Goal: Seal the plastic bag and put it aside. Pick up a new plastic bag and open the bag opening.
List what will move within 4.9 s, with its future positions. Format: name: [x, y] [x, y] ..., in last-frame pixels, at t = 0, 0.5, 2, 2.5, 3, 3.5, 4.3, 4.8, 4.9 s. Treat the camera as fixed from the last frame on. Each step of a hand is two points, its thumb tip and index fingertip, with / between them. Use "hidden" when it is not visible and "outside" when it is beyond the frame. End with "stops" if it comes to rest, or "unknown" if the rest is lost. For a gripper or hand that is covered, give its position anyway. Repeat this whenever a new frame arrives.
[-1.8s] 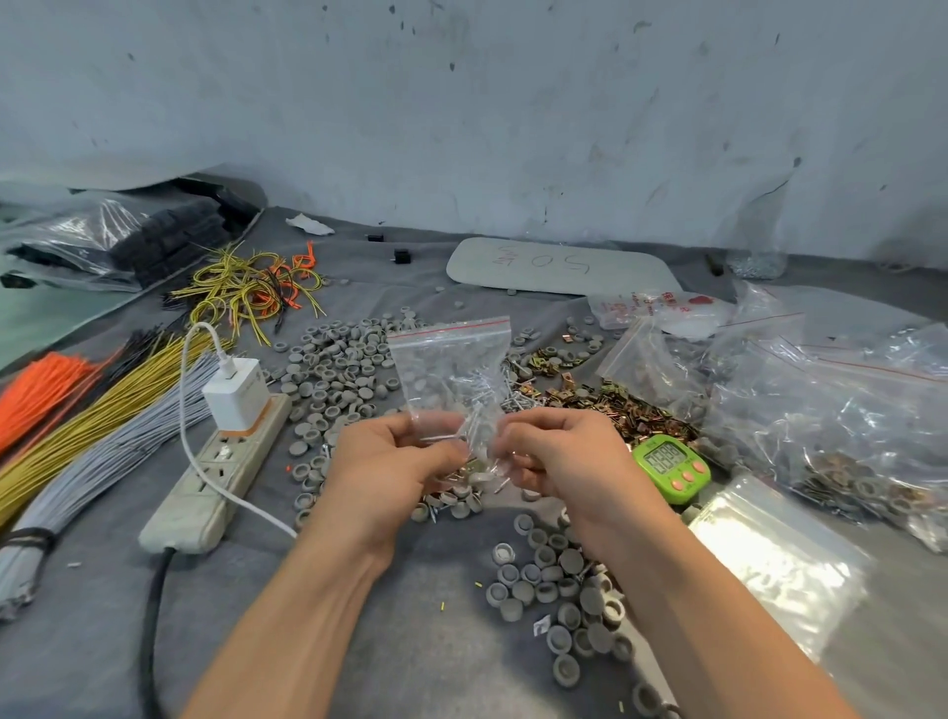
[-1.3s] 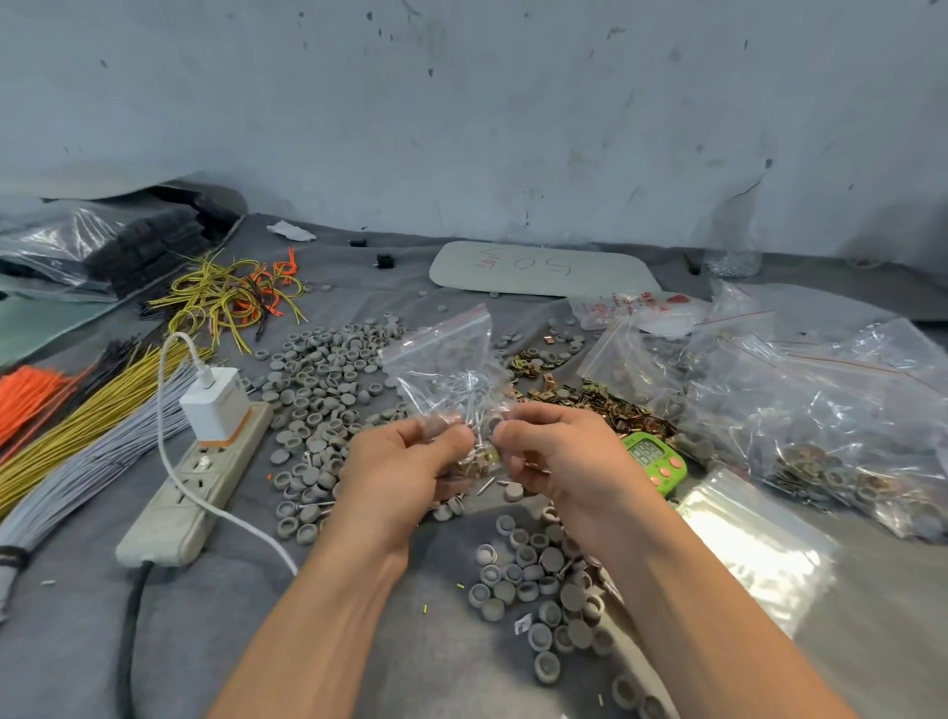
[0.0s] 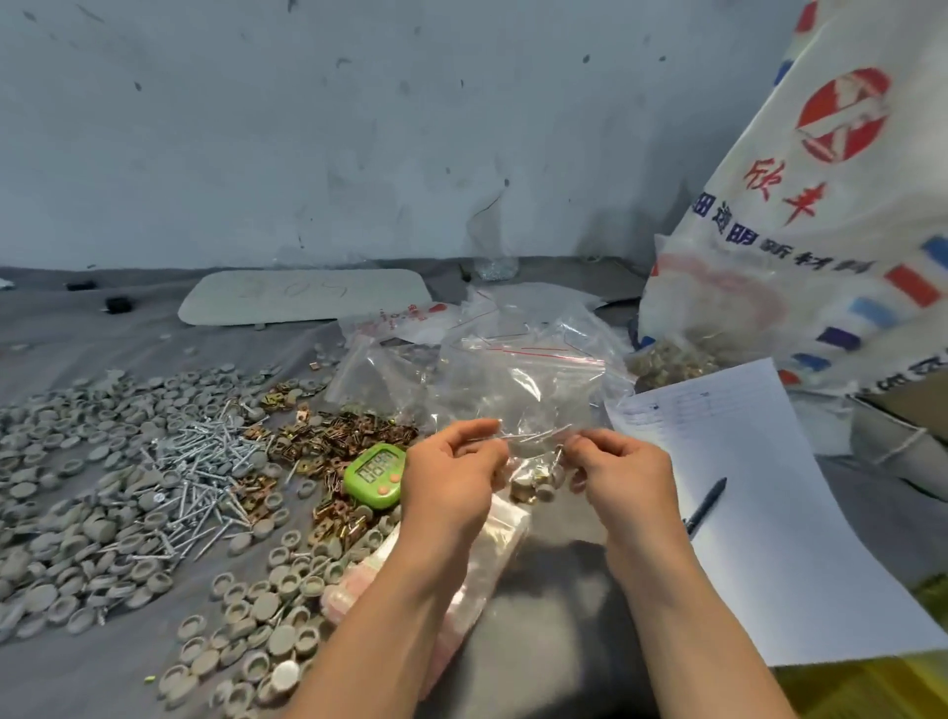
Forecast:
small clear zip bag with red seal: hidden hidden [264, 478] [224, 456] [146, 527] [144, 564] [149, 562] [151, 499] [155, 510]
left hand: [504, 448]/[502, 423] [542, 497]/[559, 429] [293, 515]/[312, 518] [182, 516]/[203, 513] [124, 520]/[124, 528] [138, 539]/[130, 578] [139, 554]/[96, 606] [156, 515]/[127, 508] [115, 522]/[98, 496]
right hand: [563, 444]/[552, 439] [563, 444]/[546, 426] [286, 471]/[259, 481] [203, 496]/[187, 501] [135, 532]/[113, 537] [148, 567]/[139, 576] [172, 531]/[158, 554] [182, 492]/[159, 514] [205, 480]/[184, 493]

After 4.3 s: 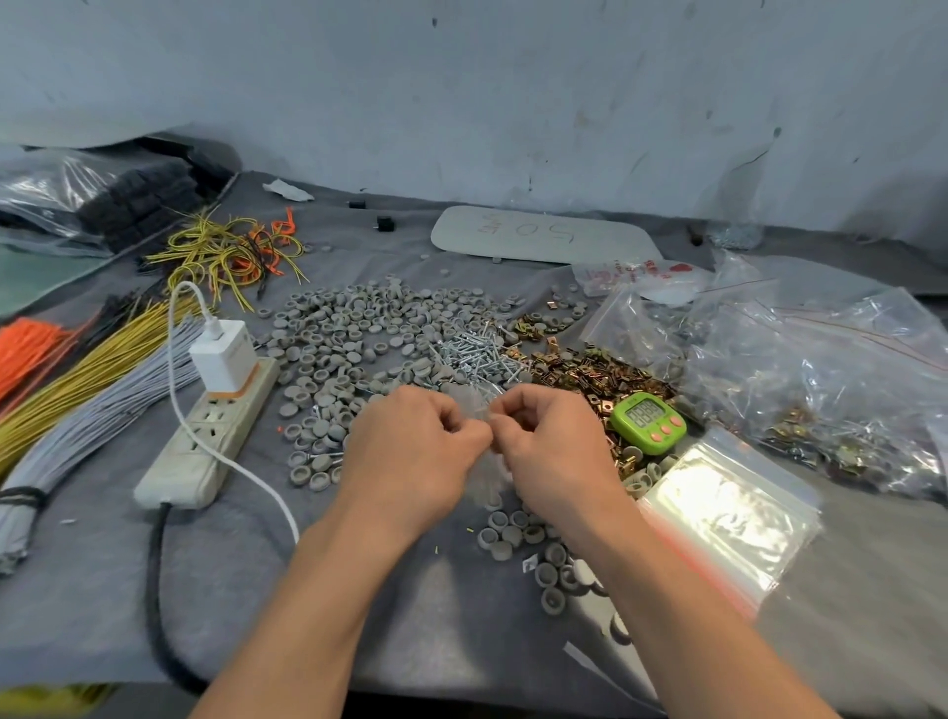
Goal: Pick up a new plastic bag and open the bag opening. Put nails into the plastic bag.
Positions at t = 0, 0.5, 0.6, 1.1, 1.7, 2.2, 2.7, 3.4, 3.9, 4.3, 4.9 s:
small clear zip bag with red seal: [478, 437] [492, 386] [495, 396] [482, 378] [461, 356] [441, 362] [437, 365] [425, 400] [369, 383] [389, 399] [430, 390]
left hand: [473, 428]/[447, 459] [491, 401]/[470, 388] [461, 397]/[453, 373] [485, 413]/[482, 379] [514, 433]/[525, 370] [487, 430]/[511, 339] [496, 449]/[524, 335] [427, 419]/[420, 361] [396, 413]/[356, 336] [406, 423]/[383, 360] [464, 424]/[430, 357]
right hand: [489, 418]/[486, 433] [515, 387]/[509, 399] [532, 382]/[531, 387] [477, 442]/[451, 432] [484, 376]/[466, 374] [470, 375]/[445, 395] [478, 377]/[440, 368] [488, 381]/[474, 375] [447, 450]/[414, 423] [491, 424]/[466, 423] [486, 366]/[473, 353]

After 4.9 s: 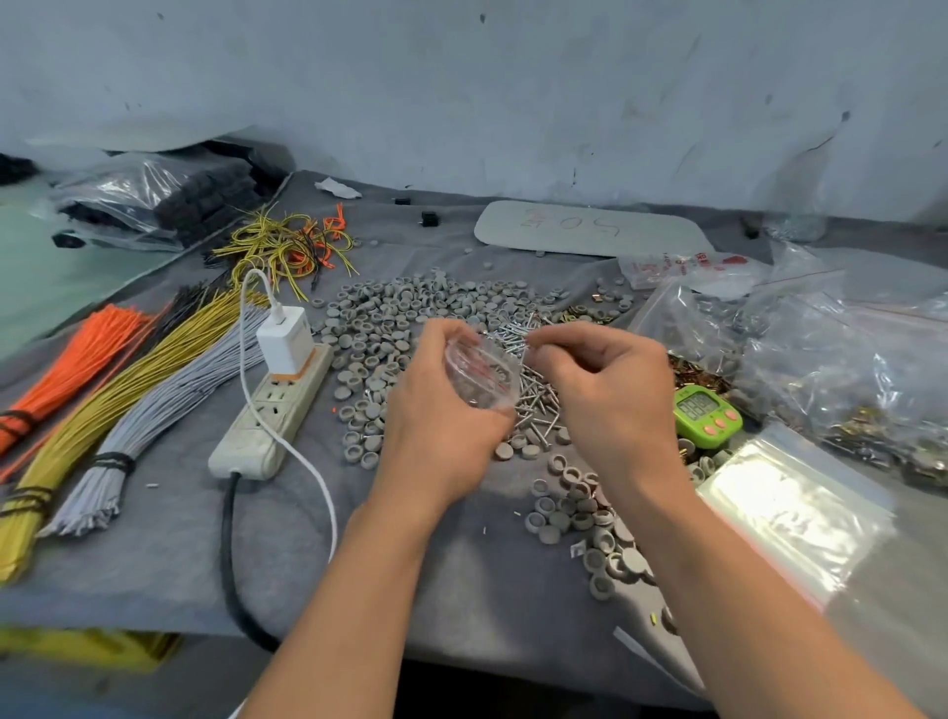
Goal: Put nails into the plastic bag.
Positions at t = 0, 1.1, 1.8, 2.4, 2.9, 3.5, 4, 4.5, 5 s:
small clear zip bag with red seal: [480, 374] [483, 389] [438, 371] [490, 392] [434, 361] [438, 364] [482, 392] [461, 374] [419, 357]
left hand: [512, 409]/[481, 341] [510, 411]/[495, 360] [470, 396]/[440, 338] [513, 420]/[514, 353] [459, 382]/[434, 321] [463, 373]/[431, 313] [494, 415]/[488, 343] [486, 396]/[464, 343] [451, 377]/[405, 302]
right hand: [536, 351]/[523, 338] [487, 367]/[476, 365] [545, 450]/[515, 447] [491, 396]/[485, 375] [506, 435]/[477, 427] [558, 460]/[535, 447] [531, 393]/[517, 388] [509, 353]/[497, 350] [483, 439]/[459, 430]

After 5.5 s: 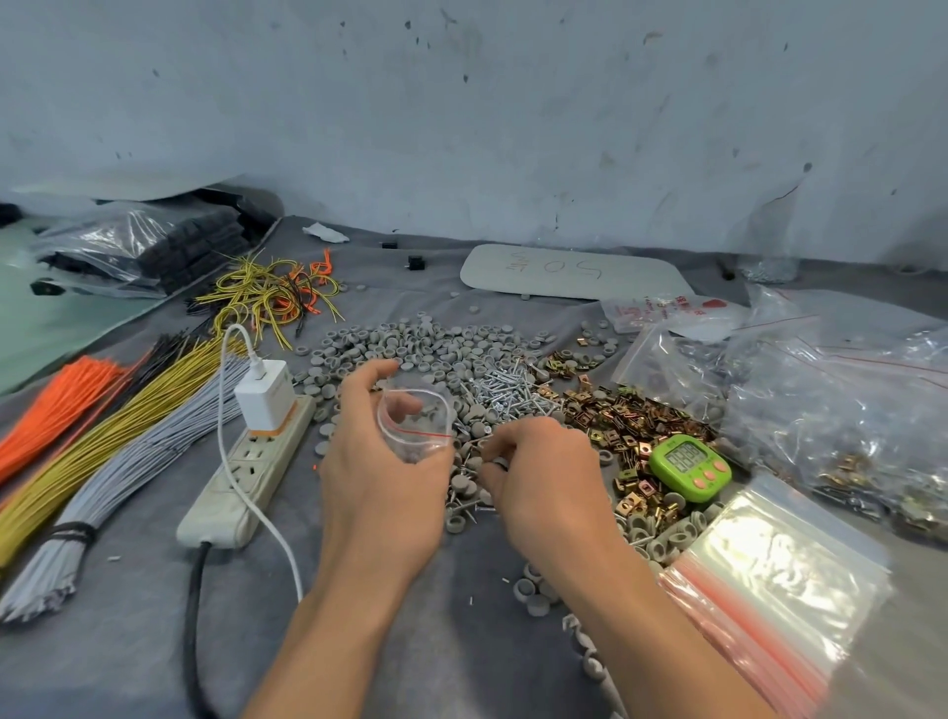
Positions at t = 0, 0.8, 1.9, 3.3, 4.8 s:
small clear zip bag with red seal: [413, 424] [449, 437] [465, 440] [448, 448] [457, 441]
left hand: [444, 443]/[403, 365] [467, 458]/[448, 371] [482, 466]/[460, 366] [462, 474]/[416, 359] [474, 478]/[444, 357]
right hand: [488, 460]/[478, 459] [511, 410]/[491, 409] [515, 451]/[511, 443] [540, 439]/[554, 448] [557, 448]/[544, 443]

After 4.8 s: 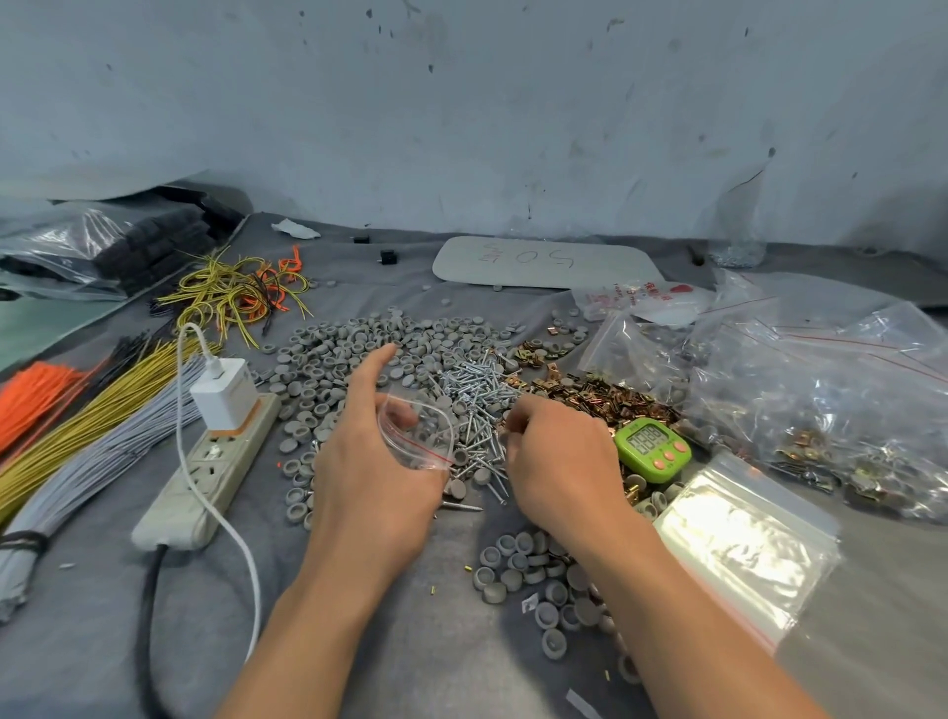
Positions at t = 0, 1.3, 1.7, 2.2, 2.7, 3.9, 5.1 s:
small clear zip bag with red seal: [416, 433] [444, 451] [434, 438] [408, 421] [439, 446] [417, 431] [417, 429]
left hand: [436, 469]/[399, 348] [455, 473]/[433, 354] [459, 465]/[424, 351] [444, 444]/[390, 343] [453, 476]/[431, 353] [443, 462]/[404, 347] [447, 459]/[402, 349]
right hand: [520, 436]/[506, 431] [455, 425]/[448, 426] [506, 396]/[490, 391] [510, 481]/[509, 477] [523, 444]/[511, 442] [507, 473]/[512, 479] [537, 435]/[518, 438]

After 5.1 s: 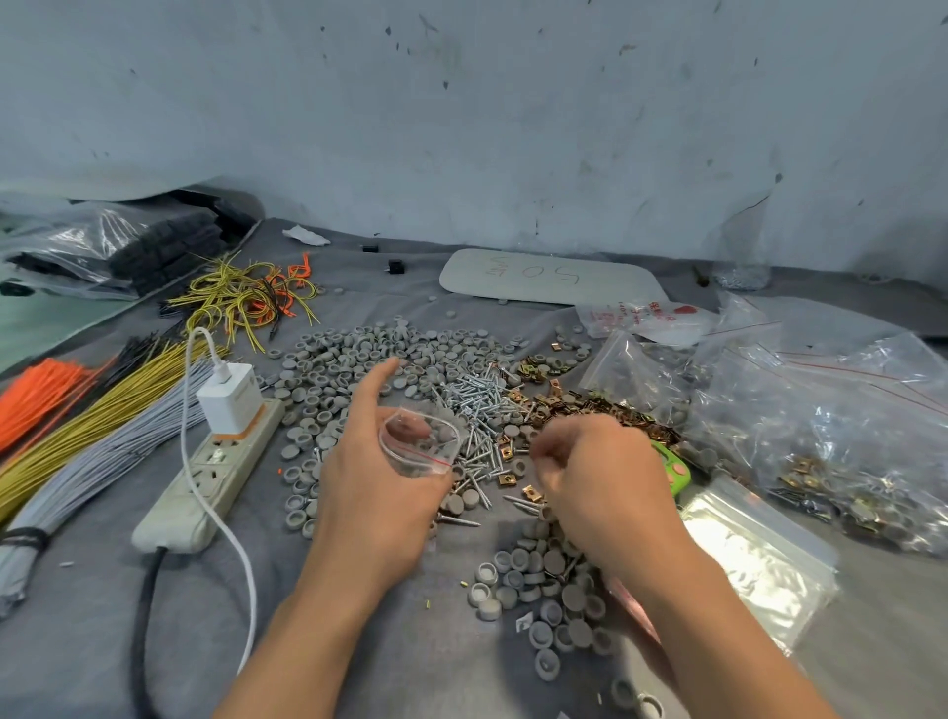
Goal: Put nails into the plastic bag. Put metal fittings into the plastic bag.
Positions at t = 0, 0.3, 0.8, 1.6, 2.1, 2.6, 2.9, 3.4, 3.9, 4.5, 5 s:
small clear zip bag with red seal: [419, 442] [419, 441] [438, 459] [436, 450] [451, 462] [442, 446] [455, 452] [457, 455] [466, 464] [470, 462] [453, 451]
small brass fitting: hidden hidden hidden hidden hidden [545, 494] [539, 492] [538, 461] [511, 448] hidden hidden
left hand: [447, 473]/[407, 362] [445, 471]/[406, 360] [461, 491]/[434, 369] [453, 480]/[424, 366] [476, 497]/[455, 367] [470, 479]/[431, 355] [477, 488]/[444, 365] [473, 493]/[446, 366] [489, 498]/[465, 370] [486, 496]/[473, 368] [476, 484]/[443, 363]
right hand: [537, 452]/[519, 455] [528, 508]/[521, 507] [446, 428]/[442, 429] [516, 500]/[508, 502] [457, 443]/[446, 443] [587, 479]/[557, 466] [561, 491]/[550, 480] [548, 467]/[533, 457] [507, 460]/[513, 421] [488, 441]/[491, 419] [540, 478]/[540, 485]

